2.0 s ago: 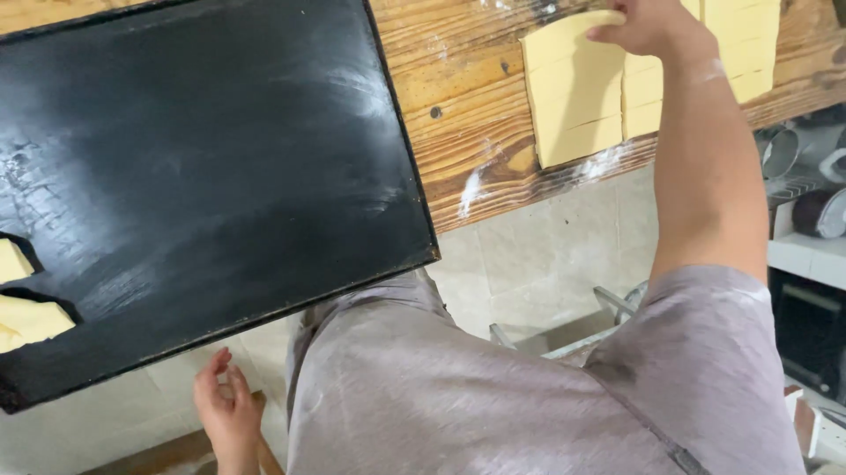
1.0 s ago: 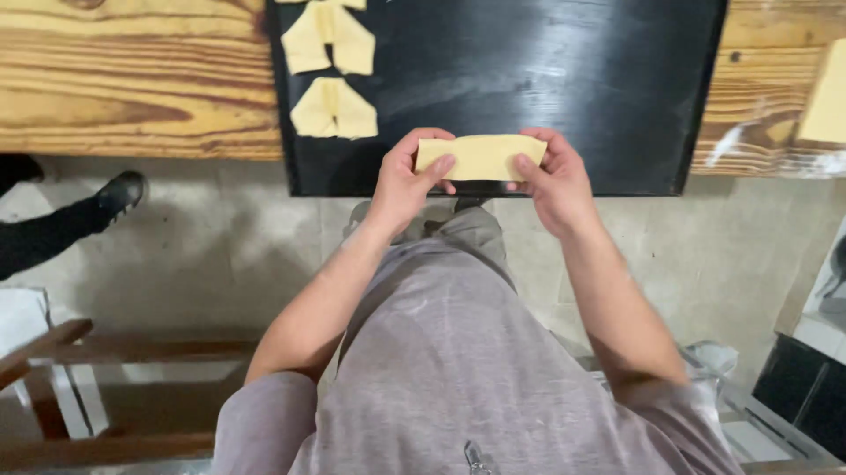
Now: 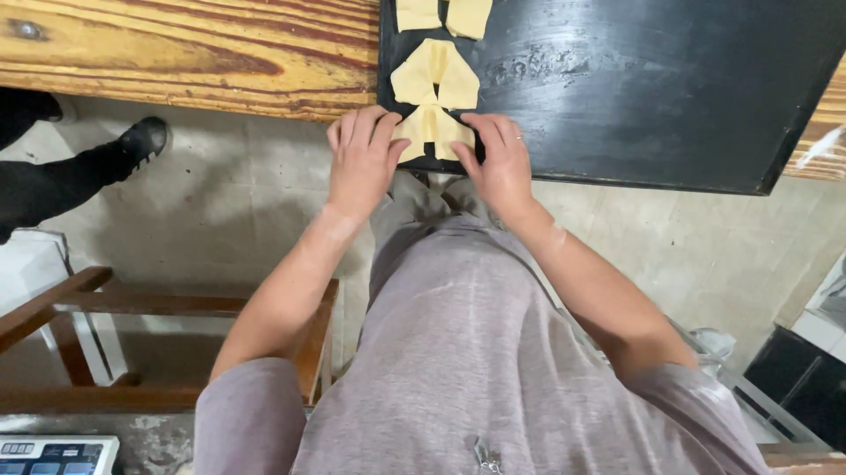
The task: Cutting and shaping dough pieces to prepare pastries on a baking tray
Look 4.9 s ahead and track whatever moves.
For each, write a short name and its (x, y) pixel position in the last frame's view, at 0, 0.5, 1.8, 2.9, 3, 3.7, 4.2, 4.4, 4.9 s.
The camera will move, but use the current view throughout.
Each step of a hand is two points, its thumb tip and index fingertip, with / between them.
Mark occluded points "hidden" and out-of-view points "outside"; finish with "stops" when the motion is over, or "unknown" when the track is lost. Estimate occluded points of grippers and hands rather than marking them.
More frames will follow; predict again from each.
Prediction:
yellow dough strip: hidden hidden outside (564, 29) outside outside stops
left hand: (407, 141)/(399, 119) (381, 139)/(380, 123) (708, 153)/(703, 139) (507, 23)/(496, 16) outside outside (459, 58)/(469, 34) (575, 83)/(575, 68) (653, 131)/(647, 112)
right hand: (456, 142)/(464, 119) (550, 162)/(562, 153) outside (649, 17)/(638, 13) outside outside outside outside outside

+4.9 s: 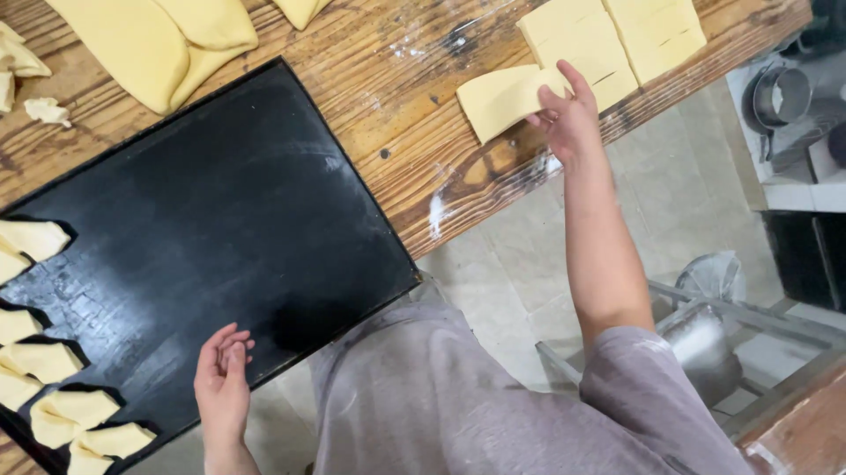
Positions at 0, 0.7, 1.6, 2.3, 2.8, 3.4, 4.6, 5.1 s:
yellow dough strip: (513, 104) (295, 285) (67, 285) (78, 279) stops
yellow dough strip: (490, 80) (490, 80) (490, 80) (507, 83) (431, 127) (238, 321) (144, 313) (144, 313)
left hand: (236, 343)/(233, 325) (255, 318)/(238, 294) (67, 334)/(38, 305) (162, 370)/(154, 354) (289, 292)/(286, 272) (190, 355)/(184, 343) (123, 385)/(120, 371) (257, 348)/(246, 334)
right hand: (539, 91)/(557, 65) (315, 264)/(314, 239) (93, 311)/(50, 294) (524, 70)/(548, 83) (432, 134)/(423, 105) (263, 287)/(263, 276) (498, 113)/(513, 93) (580, 12)/outside

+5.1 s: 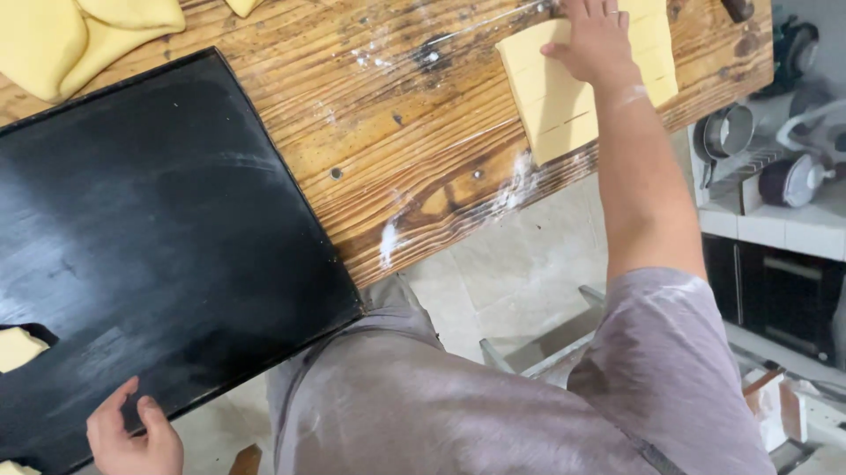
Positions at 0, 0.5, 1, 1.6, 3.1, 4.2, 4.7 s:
yellow dough strip: (19, 347) (19, 347) (19, 347) (19, 347) outside outside outside
yellow dough strip: (535, 46) (570, 39) (314, 224) (93, 406) outside stops
left hand: (142, 398)/(129, 380) (172, 384)/(165, 363) (203, 313)/(224, 261) (45, 436)/(38, 429) outside outside outside
right hand: (544, 49)/(564, 9) (578, 20)/(593, 18) (359, 233)/(345, 182) (143, 365)/(142, 352) outside outside outside

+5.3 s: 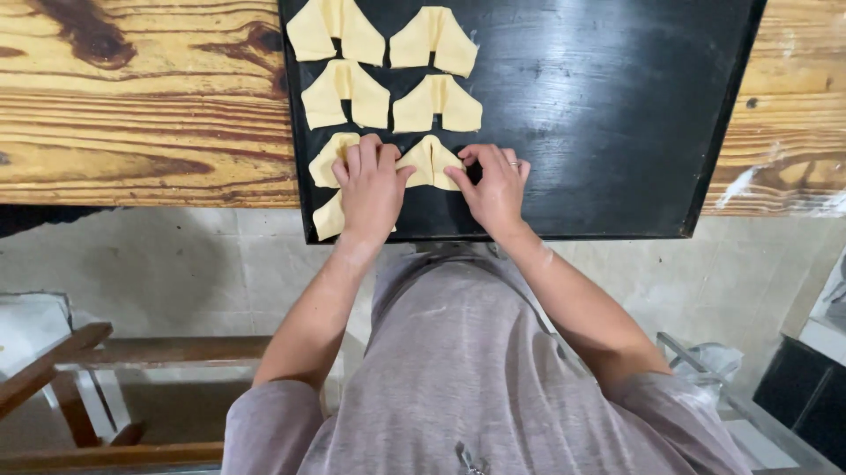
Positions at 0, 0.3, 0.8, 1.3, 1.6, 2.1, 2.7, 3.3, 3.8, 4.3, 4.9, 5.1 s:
yellow dough strip: hidden hidden outside outside outside (639, 222) (445, 221) (444, 216) (444, 216) hidden hidden hidden
left hand: (410, 170)/(395, 157) (439, 193)/(433, 149) (521, 186)/(510, 165) (623, 212)/(612, 189) (645, 216)/(641, 198) (610, 231)/(601, 203) (394, 230)/(395, 215) (400, 240)/(411, 225) (560, 258)/(570, 250) (796, 268)/(810, 251) outside outside
right hand: (450, 168)/(462, 159) (538, 187)/(540, 178) outside outside outside (672, 221)/(678, 205) (490, 223)/(496, 208) (522, 233)/(514, 220) (644, 301)/(644, 290) (678, 329)/(677, 321) outside outside

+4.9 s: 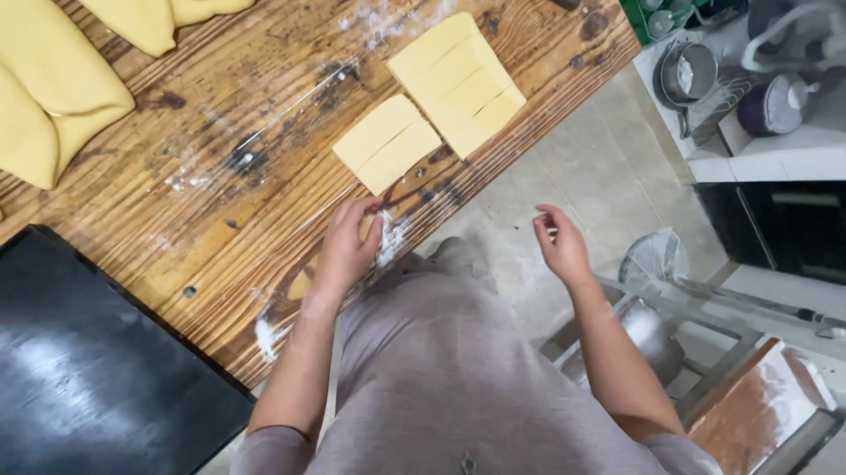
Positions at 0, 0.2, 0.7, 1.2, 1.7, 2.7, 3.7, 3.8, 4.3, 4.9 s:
dark kitchen knife: (566, 3) (566, 3) outside (438, 117) (418, 138) (460, 83) (480, 84) (480, 82) (454, 54) (441, 29)
left hand: (380, 225)/(380, 204) (399, 170)/(402, 150) (427, 216)/(415, 205) (424, 180)/(394, 176) (425, 164)/(384, 163) (416, 154)/(378, 148) (492, 120)/(459, 105) (493, 113)/(458, 102) (473, 88)/(436, 72) (458, 60)/(419, 44)
right hand: (535, 224)/(536, 209) (567, 119)/(575, 97) outside (478, 99)/(435, 108) (460, 105)/(417, 139) (505, 50)/(460, 88) (539, 51)/(492, 82) (548, 23)/(500, 77) outside/(468, 49) outside/(452, 20)

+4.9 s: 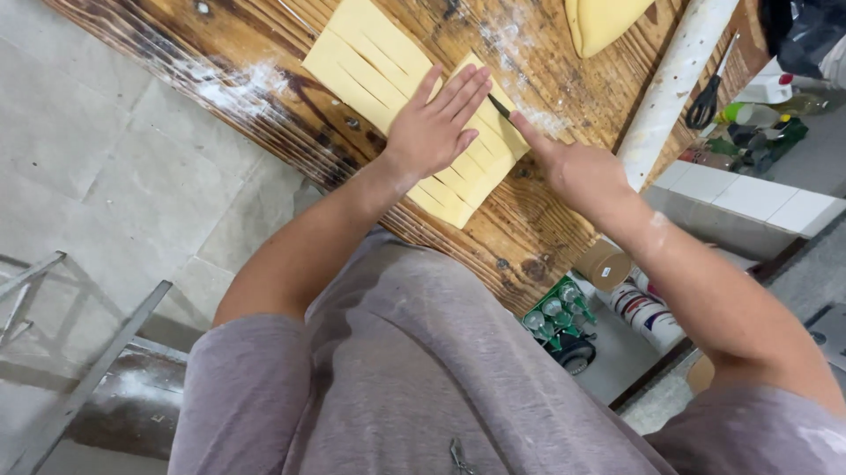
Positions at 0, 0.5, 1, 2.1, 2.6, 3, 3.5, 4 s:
yellow dough strip with slit: (354, 83) (354, 83) (367, 112) outside outside outside hidden hidden
dark kitchen knife: (509, 116) (554, 111) (546, 128) (546, 128) (546, 128) (546, 128) (546, 128) hidden
left hand: (482, 136)/(491, 84) (354, 60)/(315, 15) (366, 128)/(337, 85) outside outside outside unknown
right hand: (565, 166)/(521, 117) (570, 166)/(572, 116) (482, 172)/(497, 142) outside outside outside outside outside

